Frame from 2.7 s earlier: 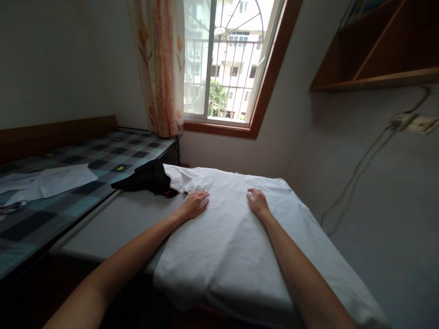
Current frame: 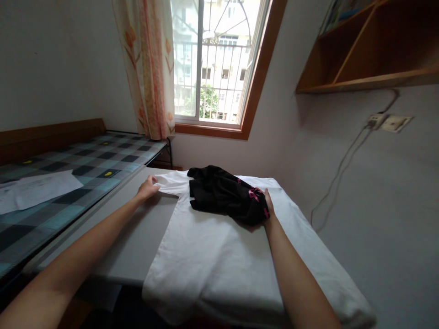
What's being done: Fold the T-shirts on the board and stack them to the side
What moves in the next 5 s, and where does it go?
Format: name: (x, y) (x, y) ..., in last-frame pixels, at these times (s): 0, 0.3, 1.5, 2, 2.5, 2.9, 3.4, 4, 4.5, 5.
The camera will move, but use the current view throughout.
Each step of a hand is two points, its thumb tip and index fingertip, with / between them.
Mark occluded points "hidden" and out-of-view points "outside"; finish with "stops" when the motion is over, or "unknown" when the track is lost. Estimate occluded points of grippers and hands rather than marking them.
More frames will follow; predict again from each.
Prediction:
black T-shirt with pink lettering: (226, 193) (225, 194) (224, 201) (218, 204) (209, 202) (214, 204) (209, 208) (240, 162) (222, 221) (222, 222)
white T-shirt: (230, 242) (230, 244) (222, 251) stops
left hand: (159, 188)/(157, 183) (170, 191)/(171, 183) (199, 192)/(197, 201) (211, 204)/(208, 205) (173, 175)/(171, 181) (194, 192)/(192, 180) (206, 200)/(204, 207) (194, 193)/(193, 196) (194, 184)/(204, 190) (200, 193)/(201, 185)
right hand: (265, 186)/(252, 188) (254, 189)/(252, 190) (263, 191)/(263, 193) (245, 189)/(243, 193) (256, 188)/(254, 196) (245, 191)/(247, 200) (221, 194)/(225, 191) (264, 125)/(256, 115) (241, 185)/(238, 172) (259, 205)/(256, 201)

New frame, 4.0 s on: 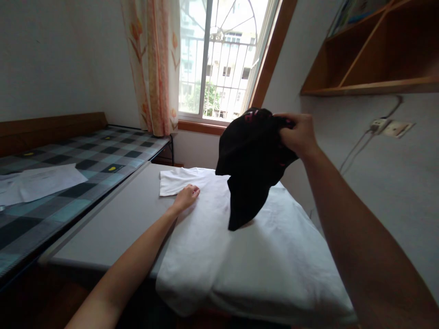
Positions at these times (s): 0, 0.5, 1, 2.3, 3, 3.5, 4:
black T-shirt with pink lettering: (252, 161) (232, 218) (230, 219) (266, 234) (300, 194) (260, 247) (256, 245)
left hand: (201, 190)/(199, 193) (203, 181)/(211, 187) (208, 191)/(208, 182) (235, 214)/(237, 214) (202, 128)/(199, 129) (188, 214)/(178, 215) (208, 205)/(204, 202)
right hand: (277, 126)/(269, 116) (248, 183)/(245, 171) (264, 204)/(260, 200) (315, 227)/(311, 222) (425, 156)/(416, 147) (316, 239)/(339, 250) (295, 223)/(291, 219)

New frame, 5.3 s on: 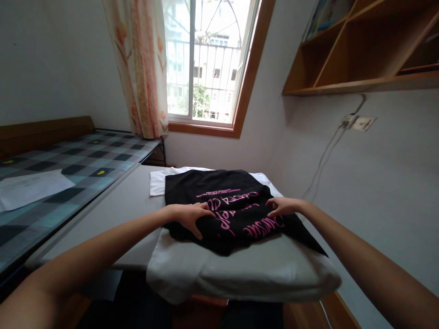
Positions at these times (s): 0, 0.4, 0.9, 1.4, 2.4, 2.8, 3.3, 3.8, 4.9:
black T-shirt with pink lettering: (230, 207) (227, 201) (240, 211) (239, 230) (238, 230) (237, 202) (236, 182) (230, 207) (235, 200)
left hand: (201, 237)/(214, 217) (205, 184)/(204, 180) (255, 204)/(258, 196) (215, 155)/(212, 158) unknown
right hand: (268, 217)/(265, 208) (269, 240)/(265, 210) unknown

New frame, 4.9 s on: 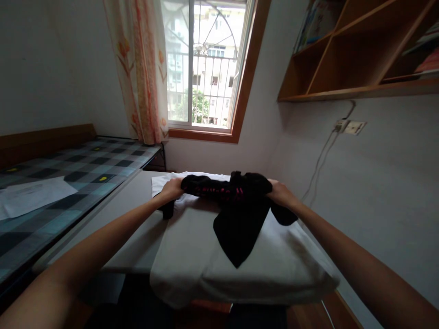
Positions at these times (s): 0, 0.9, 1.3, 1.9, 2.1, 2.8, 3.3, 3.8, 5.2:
black T-shirt with pink lettering: (235, 203) (243, 223) (230, 235) (224, 231) (223, 222) (222, 218) (222, 217) (220, 217) (224, 222)
left hand: (187, 188)/(189, 183) (181, 162)/(187, 156) (183, 193)/(181, 191) (180, 183)/(187, 180) (176, 174)/(181, 166) (193, 170)/(191, 169) (190, 171)/(187, 168) (178, 170)/(173, 174) (182, 186)/(184, 185)
right hand: (261, 190)/(260, 186) (317, 152)/(307, 145) (270, 196)/(271, 195) (258, 190)/(257, 189) (266, 170)/(265, 169) (251, 168)/(254, 172) (237, 173)/(240, 170) (235, 177)/(235, 177) (269, 179)/(270, 180)

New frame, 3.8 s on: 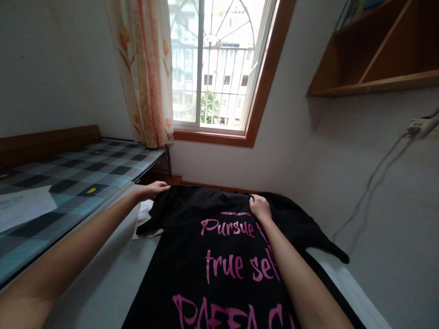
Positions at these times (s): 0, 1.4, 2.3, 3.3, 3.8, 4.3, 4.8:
black T-shirt with pink lettering: (230, 261) (235, 273) (236, 285) (246, 309) outside outside (245, 306)
left hand: (174, 189)/(169, 192) (179, 213)/(182, 208) (176, 216)/(180, 211) (159, 271)/(156, 252) (149, 312)/(158, 260) outside/(150, 280) (188, 248)/(191, 238)
right hand: (251, 198)/(251, 196) (303, 206)/(303, 206) unknown

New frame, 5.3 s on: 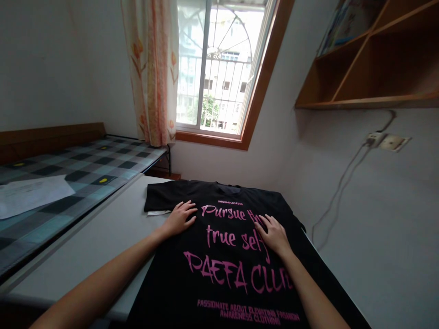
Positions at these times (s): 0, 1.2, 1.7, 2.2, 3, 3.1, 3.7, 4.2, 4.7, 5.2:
black T-shirt with pink lettering: (232, 256) (196, 253) (203, 246) (203, 248) (188, 246) (187, 247) (186, 247) (180, 246) (182, 247) (188, 238)
white T-shirt: (157, 213) (282, 209) (283, 214) (284, 215) (308, 257) (307, 256) (312, 261) (279, 217) (278, 219) (292, 248)
left hand: (195, 218)/(199, 212) (171, 208)/(170, 205) (181, 201)/(180, 193) (192, 228)/(186, 211) (183, 211)/(188, 201) (180, 209)/(181, 202) (171, 234)/(170, 215) (164, 216)/(171, 203) unknown
right hand: (256, 223)/(259, 216) (222, 214)/(230, 206) (228, 209)/(236, 203) (234, 211)/(237, 204) (229, 232)/(242, 223) (230, 229)/(240, 222) (239, 218)/(240, 208) (231, 238)/(242, 227) (241, 227)/(241, 215) (237, 251)/(242, 234)

